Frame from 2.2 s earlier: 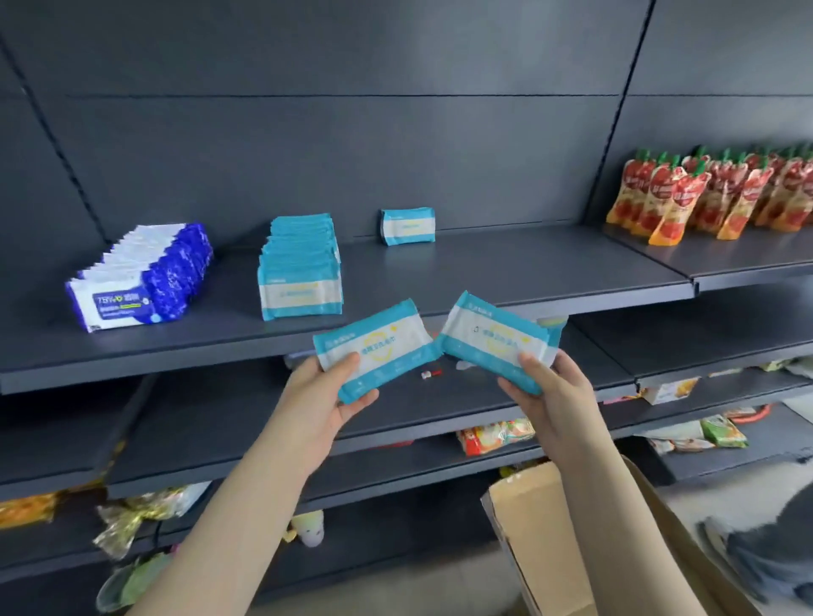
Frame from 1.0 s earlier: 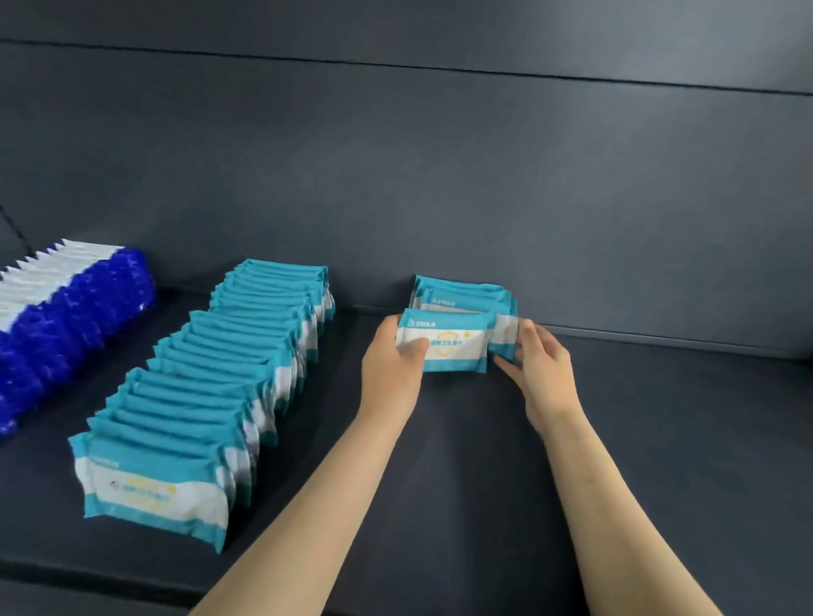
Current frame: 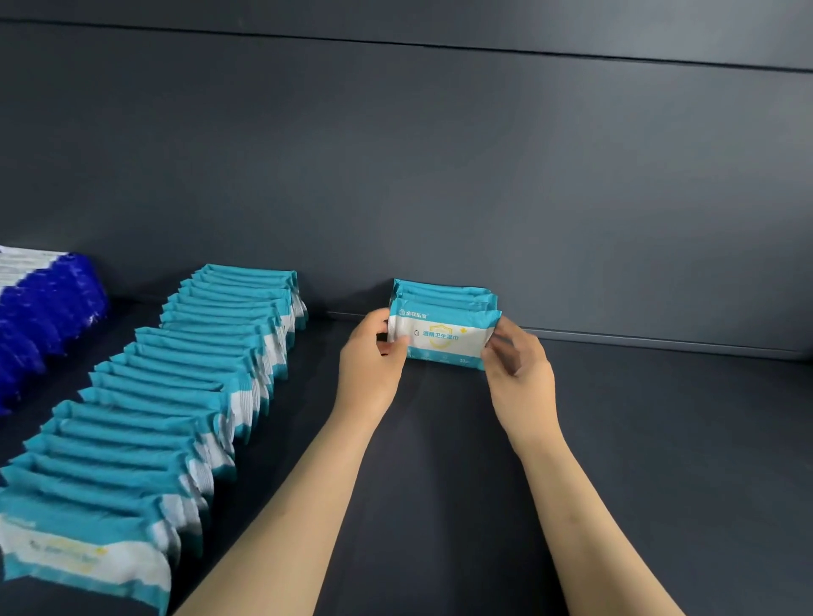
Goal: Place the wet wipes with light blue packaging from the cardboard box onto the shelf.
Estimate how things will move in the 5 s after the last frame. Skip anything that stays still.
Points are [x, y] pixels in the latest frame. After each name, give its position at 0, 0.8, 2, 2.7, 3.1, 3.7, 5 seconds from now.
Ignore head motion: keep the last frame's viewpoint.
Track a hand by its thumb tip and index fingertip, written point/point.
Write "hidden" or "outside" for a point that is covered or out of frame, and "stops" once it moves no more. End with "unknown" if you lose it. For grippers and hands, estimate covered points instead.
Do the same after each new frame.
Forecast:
left hand: [400, 335]/[399, 311] [368, 376]/[371, 344] unknown
right hand: [489, 348]/[489, 314] [573, 404]/[596, 366] unknown

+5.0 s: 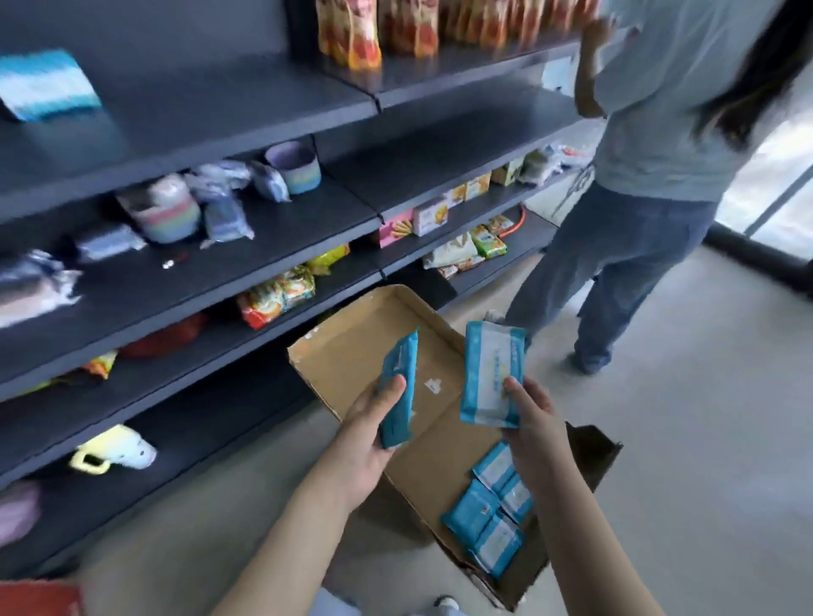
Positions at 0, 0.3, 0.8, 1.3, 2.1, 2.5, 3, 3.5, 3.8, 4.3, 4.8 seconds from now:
light blue wet wipes pack: [399, 387] [144, 390] outside outside [34, 83] [27, 63] [27, 63] hidden hidden hidden hidden
light blue wet wipes pack: [493, 373] [312, 342] [77, 276] [96, 101] [82, 88] [51, 86] [42, 86] stops
left hand: [402, 374]/[408, 372] [156, 382]/[203, 371] outside outside [0, 83]/outside outside [27, 93]/outside [23, 93]/outside outside outside outside
right hand: [504, 380]/[500, 372] [323, 336]/[328, 332] [82, 272]/[106, 269] [119, 96]/[120, 88] [101, 76]/[98, 69] [70, 73]/[67, 64] [68, 74]/[73, 69] [78, 90]/[80, 73] [72, 33]/[74, 35] [115, 103]/[107, 104] [146, 271]/[161, 272]

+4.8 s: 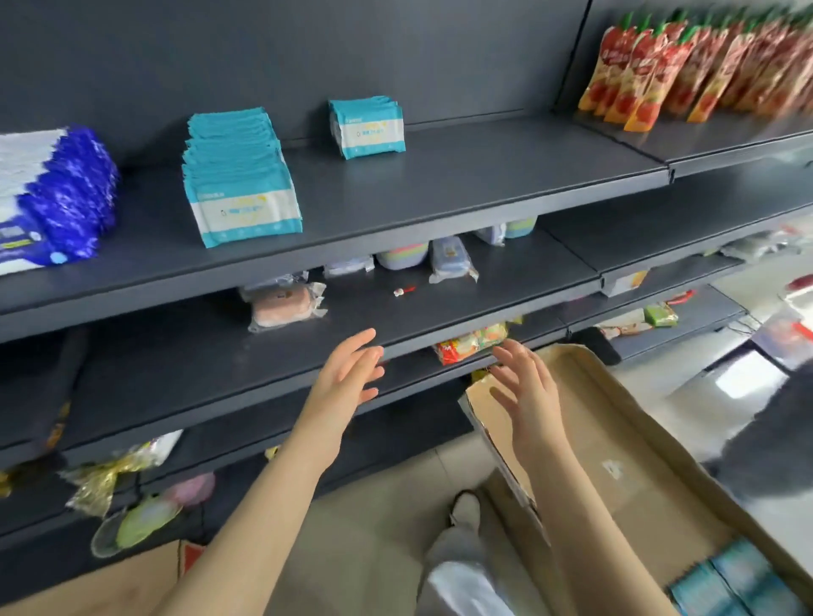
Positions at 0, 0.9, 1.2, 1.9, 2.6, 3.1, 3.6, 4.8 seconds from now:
light blue wet wipes pack: hidden outside outside outside outside [673, 615] [752, 513] [384, 191]
light blue wet wipes pack: hidden outside outside outside outside outside outside [473, 172]
left hand: [373, 347]/[377, 329] [687, 567]/[671, 563] [706, 602]/[688, 600] outside outside [674, 591]/[669, 592] [797, 499]/[752, 499] [375, 202]/[375, 192]
right hand: [514, 344]/[504, 339] outside outside outside outside outside outside [493, 168]/[492, 165]

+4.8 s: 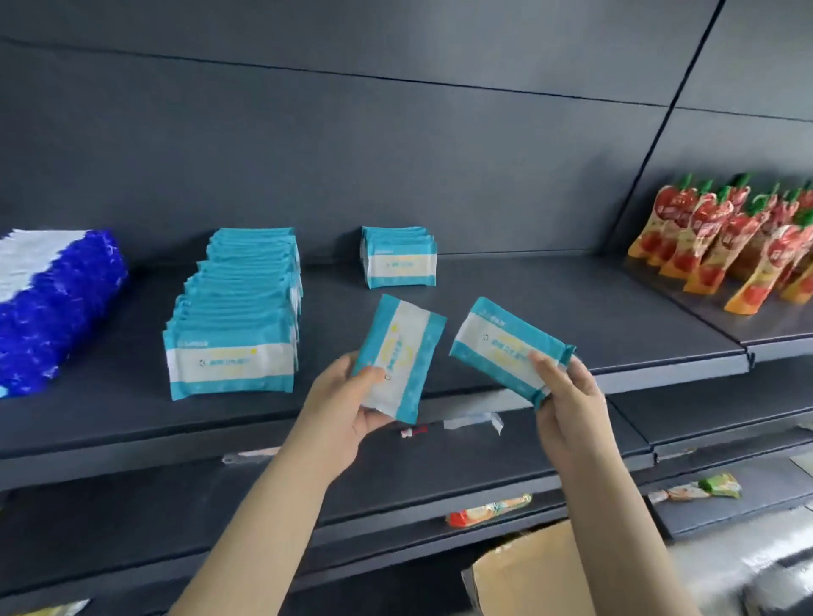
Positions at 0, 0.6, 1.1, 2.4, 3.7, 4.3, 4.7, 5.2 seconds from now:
light blue wet wipes pack: [399, 357] [399, 284] [396, 258] [401, 253] hidden hidden hidden hidden
light blue wet wipes pack: [511, 351] [470, 298] [415, 275] [404, 271] hidden hidden hidden hidden
left hand: [384, 373]/[387, 357] [384, 275]/[378, 273] [356, 252]/[362, 246] [377, 275]/[368, 262] outside outside outside outside
right hand: [536, 353]/[534, 343] [487, 292]/[491, 291] [431, 267]/[436, 259] [427, 267]/[435, 258] outside outside outside outside

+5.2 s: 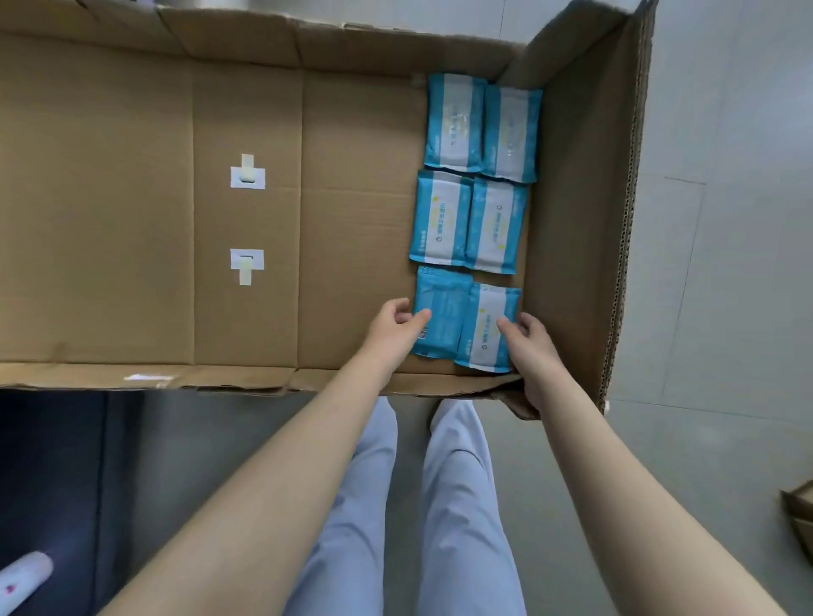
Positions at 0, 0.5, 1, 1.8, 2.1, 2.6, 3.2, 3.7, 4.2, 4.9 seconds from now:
light blue wet wipes pack: [441, 312] [422, 308] hidden hidden hidden hidden hidden hidden hidden hidden
left hand: [427, 307]/[410, 301] [410, 305]/[405, 305] unknown

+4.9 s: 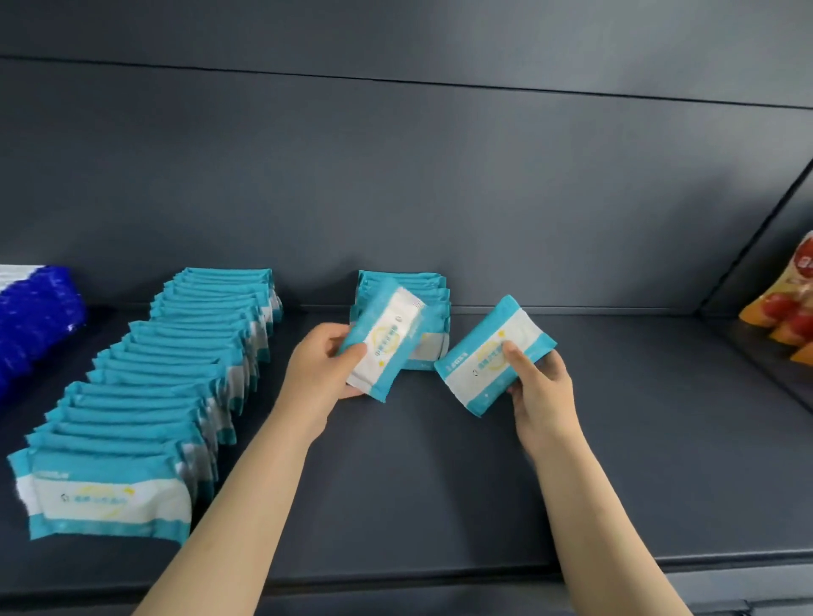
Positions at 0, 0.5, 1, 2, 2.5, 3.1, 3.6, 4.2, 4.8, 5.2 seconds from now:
light blue wet wipes pack: [382, 339] [348, 349] [393, 351] [397, 323] [397, 323] hidden hidden hidden hidden hidden
light blue wet wipes pack: [495, 356] [483, 350] [470, 350] [399, 359] [405, 353] [406, 348] [400, 349] [400, 349] hidden hidden
left hand: [362, 346]/[359, 330] [328, 338]/[315, 325] [375, 366]/[361, 345] [383, 369]/[340, 306] [388, 377]/[363, 308] [377, 367]/[353, 305] [375, 367]/[326, 315] outside/[305, 595] outside outside
right hand: [503, 344]/[514, 335] [503, 352]/[519, 344] [483, 359]/[488, 344] [418, 364]/[445, 333] [420, 356]/[442, 343] [426, 358]/[450, 326] [448, 348]/[465, 334] outside unknown

